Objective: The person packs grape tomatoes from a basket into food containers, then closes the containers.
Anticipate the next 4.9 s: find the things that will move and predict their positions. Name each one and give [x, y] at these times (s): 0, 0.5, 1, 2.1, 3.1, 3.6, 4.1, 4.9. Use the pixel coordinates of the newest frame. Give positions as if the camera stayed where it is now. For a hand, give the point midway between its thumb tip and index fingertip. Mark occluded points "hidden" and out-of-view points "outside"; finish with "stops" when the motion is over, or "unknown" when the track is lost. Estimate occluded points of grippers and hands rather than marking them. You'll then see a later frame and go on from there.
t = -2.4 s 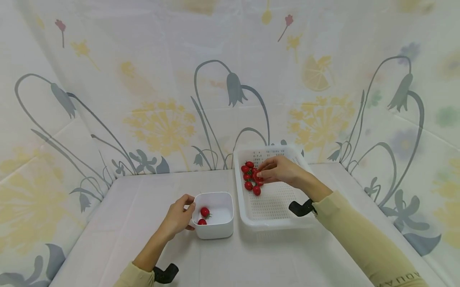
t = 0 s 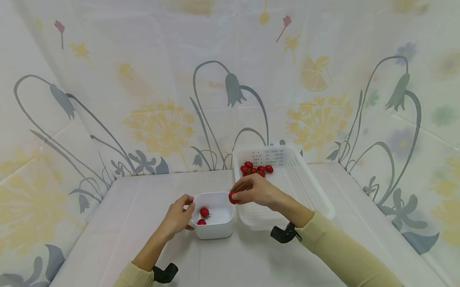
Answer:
red grape tomato: [234, 197] [229, 201] [224, 204] [211, 211] [207, 213] [204, 216] [205, 218] [208, 221]
right hand: [235, 194] [230, 198] [225, 200] [212, 208] [206, 211] [204, 216] [204, 218] [216, 193]

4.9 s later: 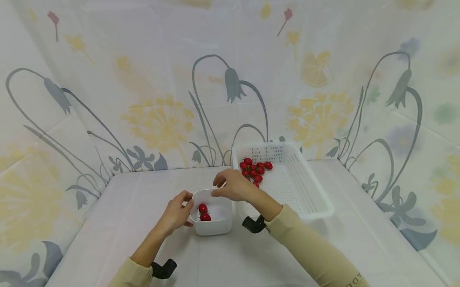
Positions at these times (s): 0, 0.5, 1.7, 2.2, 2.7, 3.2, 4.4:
right hand: [215, 191] [234, 179] [259, 178] [258, 182] [255, 184] [254, 187] [252, 181]

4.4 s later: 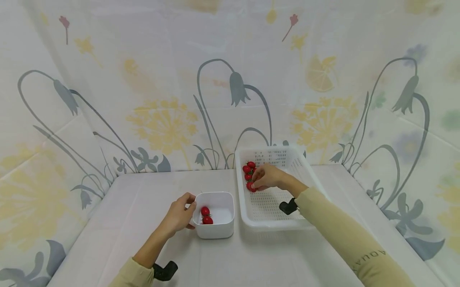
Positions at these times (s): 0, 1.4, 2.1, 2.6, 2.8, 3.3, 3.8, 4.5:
red grape tomato: [253, 187] [244, 180] [231, 188] [218, 199] [215, 202] [214, 207] [211, 210] [211, 214]
right hand: [255, 184] [246, 177] [233, 185] [220, 195] [218, 199] [214, 204] [213, 207] [213, 208]

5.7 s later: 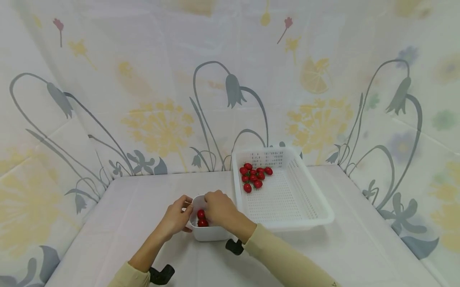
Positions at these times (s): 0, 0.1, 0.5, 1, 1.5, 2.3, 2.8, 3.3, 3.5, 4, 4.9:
right hand: [208, 208] [209, 204] [218, 190] [241, 175] [248, 179] [248, 188] [247, 188] [247, 187] [247, 187] [250, 184] [252, 181]

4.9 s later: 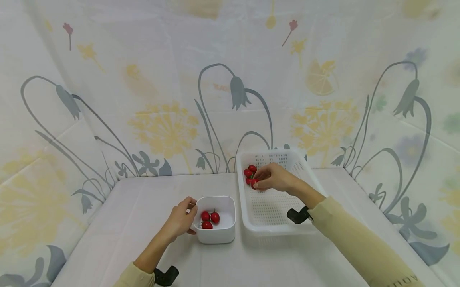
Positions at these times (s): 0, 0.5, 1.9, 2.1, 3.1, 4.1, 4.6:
red grape tomato: [254, 183] [251, 184] [229, 198] [226, 200] [212, 214] [212, 223] [210, 225]
right hand: [256, 183] [253, 183] [230, 198] [228, 199] [213, 213] [212, 221] [209, 222]

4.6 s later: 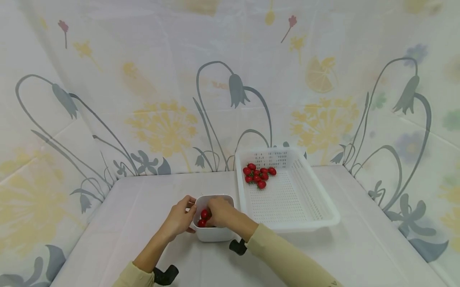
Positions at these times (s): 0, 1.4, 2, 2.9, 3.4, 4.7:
right hand: [209, 221] [241, 184] [254, 177] [263, 183] [263, 186] [260, 187]

